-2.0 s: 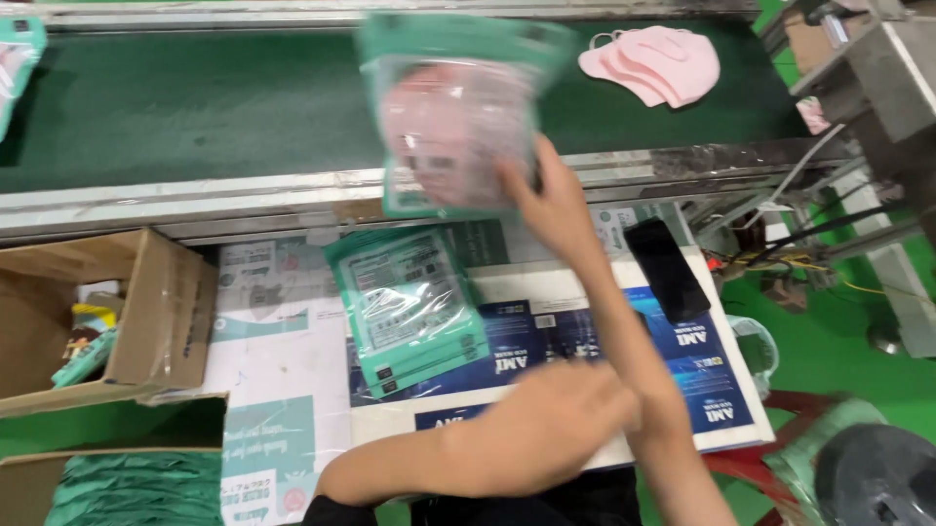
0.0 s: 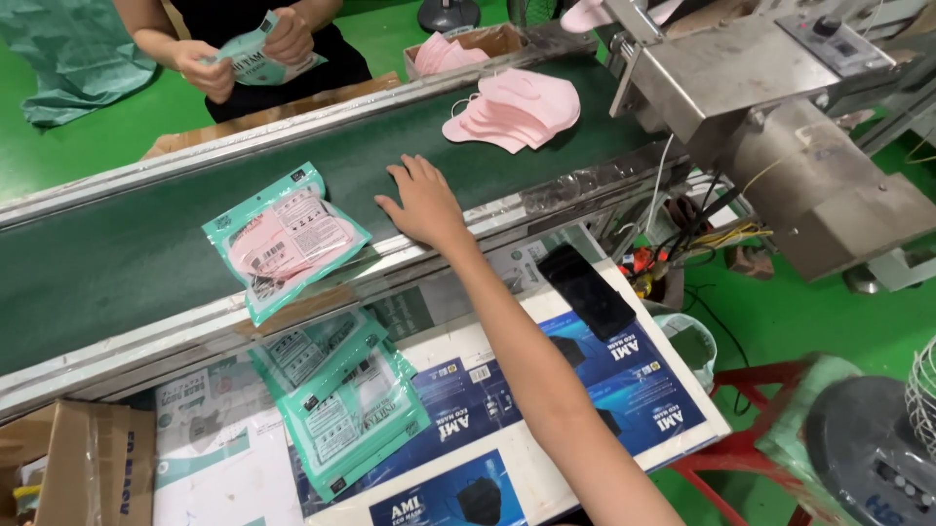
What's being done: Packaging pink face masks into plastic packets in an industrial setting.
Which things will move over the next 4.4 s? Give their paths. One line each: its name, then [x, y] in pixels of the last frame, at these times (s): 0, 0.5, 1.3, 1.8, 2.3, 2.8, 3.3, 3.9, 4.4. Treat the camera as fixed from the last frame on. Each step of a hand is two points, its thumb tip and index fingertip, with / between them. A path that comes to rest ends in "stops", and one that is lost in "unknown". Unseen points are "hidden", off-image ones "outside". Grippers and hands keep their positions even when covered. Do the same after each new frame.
stack of pink face masks: [515, 111] [515, 111] [354, 170] [338, 170] [496, 324] [514, 411] [502, 439] [505, 447] [541, 393]
right hand: [379, 199]/[392, 165] [368, 220]/[366, 190] [348, 215]/[358, 153] [353, 197]/[328, 171] [508, 417]/[499, 369] [530, 443]/[567, 359] [522, 464]/[526, 391] [520, 470]/[524, 398] [552, 431]/[554, 396]

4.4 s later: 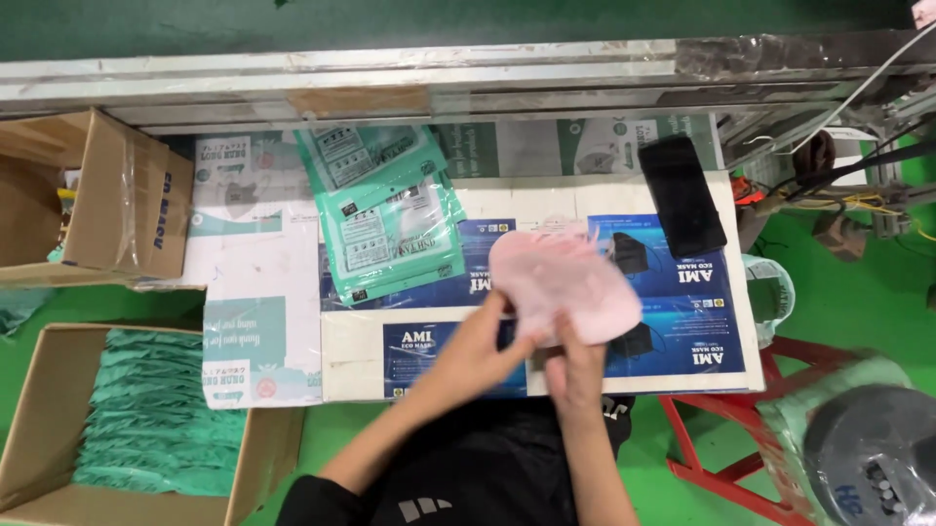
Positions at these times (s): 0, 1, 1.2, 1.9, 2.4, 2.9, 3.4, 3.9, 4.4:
stack of pink face masks: [563, 285] [510, 409] [492, 390] [573, 414] [578, 379] [536, 349] [516, 326] hidden hidden
green plastic mask packet: [392, 231] [429, 219] [508, 290] [493, 258] [480, 308] [485, 320] [510, 310] [517, 443] [547, 433]
left hand: [525, 323]/[512, 285] [403, 249]/[420, 226] [471, 335]/[489, 311] [473, 334]/[511, 303] [539, 393]/[551, 355] [538, 404]/[558, 384] [551, 439]/[578, 418] [555, 484]/[582, 452] [557, 476]/[572, 474]
right hand: [560, 323]/[574, 293] [543, 421]/[527, 383] [538, 396]/[514, 366] [591, 448]/[576, 426] [576, 395]/[597, 349] [569, 367]/[562, 335] [547, 372]/[554, 332] [567, 440]/[562, 418] [584, 463]/[589, 448]

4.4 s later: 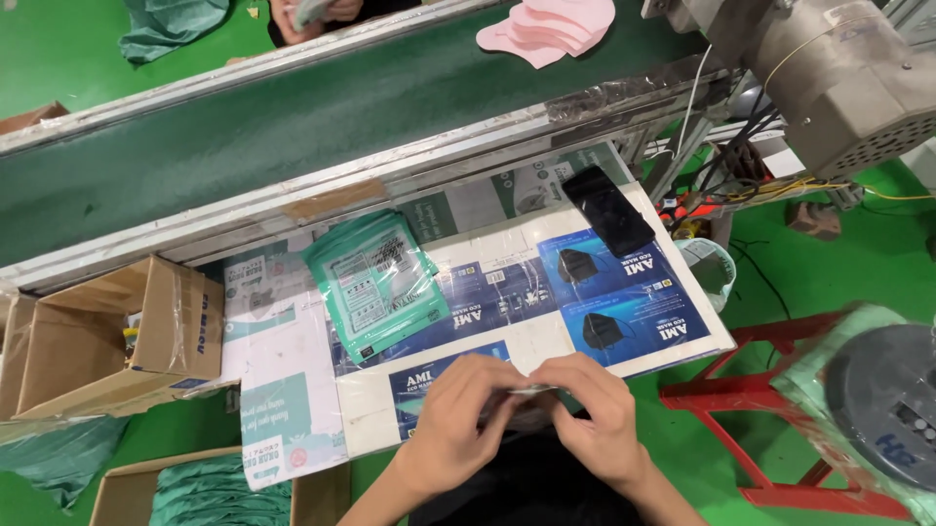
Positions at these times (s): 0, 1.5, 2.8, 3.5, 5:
green plastic mask packet: [526, 394] [547, 319] [237, 101] [237, 101] hidden
stack of pink face masks: [548, 26] [548, 26] [392, 73] [554, 218] [515, 315]
left hand: [515, 396]/[516, 380] [437, 286]/[418, 262] [318, 191]/[271, 153] [515, 245]/[521, 225] [517, 344]/[505, 320]
right hand: [548, 396]/[541, 374] [572, 321]/[572, 309] [360, 84]/[342, 54] [540, 220]/[591, 174] [539, 350]/[546, 309]

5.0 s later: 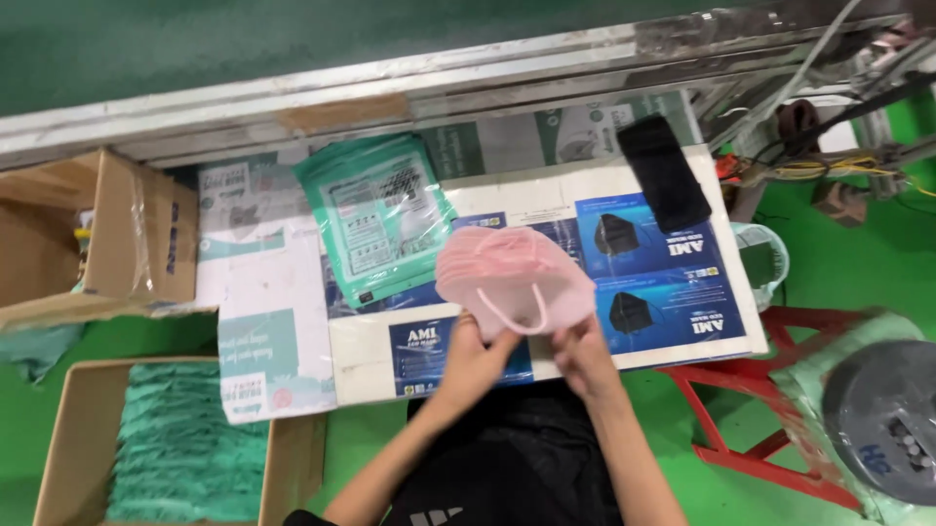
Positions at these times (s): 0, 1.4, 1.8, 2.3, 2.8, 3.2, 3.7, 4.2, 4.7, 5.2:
stack of pink face masks: [515, 278] [495, 483] [594, 366] [545, 350] [516, 325] hidden hidden hidden hidden hidden
green plastic mask packet: [380, 222] [420, 266] [411, 227] [447, 259] [486, 276] [503, 345] [577, 369] [556, 372] [464, 291] [442, 259]
left hand: [524, 332]/[514, 300] [388, 315]/[414, 283] [464, 334]/[483, 295] [516, 333]/[525, 301] [549, 383]/[568, 356] [546, 396]/[560, 358] [568, 389]/[598, 373] [543, 376]/[554, 371] [374, 258]/[353, 254] [296, 256]/[253, 224]
right hand: [543, 333]/[555, 286] [519, 402]/[496, 381] [566, 345]/[580, 304] [567, 322]/[550, 291] [541, 331]/[534, 298] [534, 361]/[542, 347] [599, 382]/[612, 359] [591, 376]/[598, 359] [502, 284]/[504, 263] [480, 284]/[489, 244]

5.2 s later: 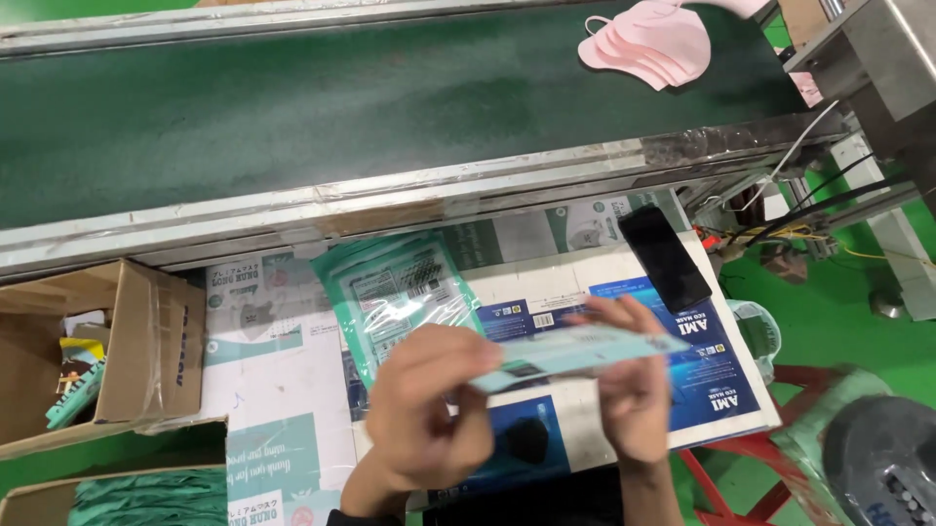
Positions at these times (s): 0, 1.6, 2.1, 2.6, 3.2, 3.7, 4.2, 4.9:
green plastic mask packet: [570, 355] [231, 144] stops
stack of pink face masks: [648, 45] [648, 45] [648, 45] [534, 55] [603, 231] [607, 327] [589, 372] [582, 358]
right hand: [595, 373]/[598, 335] [505, 105]/[524, 55] [501, 106]/[516, 63] [498, 94]/[532, 32] [658, 296]/[676, 274] [665, 367]/[732, 325] [602, 405]/[629, 323] [597, 401]/[594, 365]

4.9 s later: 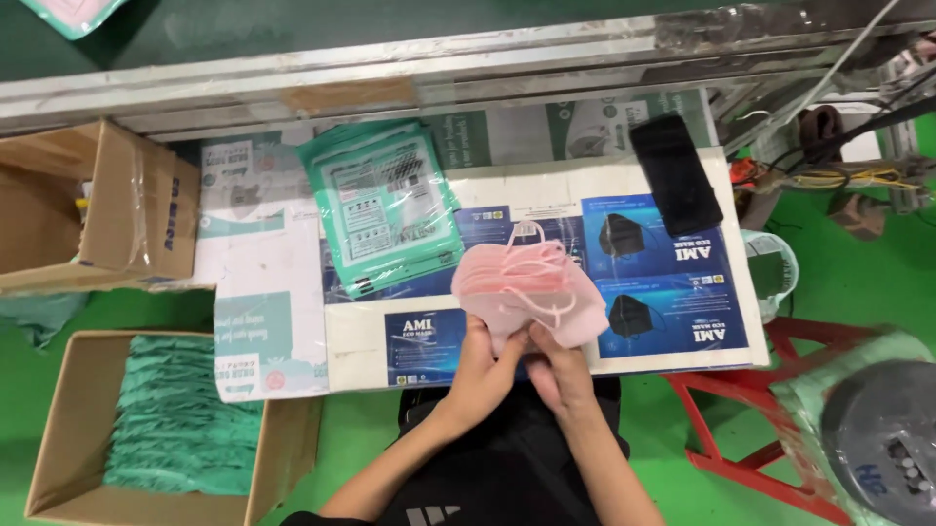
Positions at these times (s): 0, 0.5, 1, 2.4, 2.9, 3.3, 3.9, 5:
stack of pink face masks: [528, 292] [565, 308] [474, 412] [543, 357] [500, 326] [498, 336] [506, 337] hidden
green plastic mask packet: [386, 207] [382, 215] [457, 287] [441, 314] [484, 326] [490, 298] [517, 336] [602, 405]
left hand: [519, 331]/[497, 293] [388, 280]/[397, 248] [438, 345]/[460, 320] [517, 364]/[522, 350] [528, 405]/[551, 369] [531, 410]/[556, 376] [539, 409]/[558, 395] [585, 406]/[607, 388]
right hand: [535, 337]/[544, 303] [569, 340]/[588, 300] [510, 397]/[485, 370] [557, 357]/[555, 327] [539, 349]/[541, 317] [533, 359]/[538, 326] [532, 364]/[539, 331] [608, 401]/[618, 386]

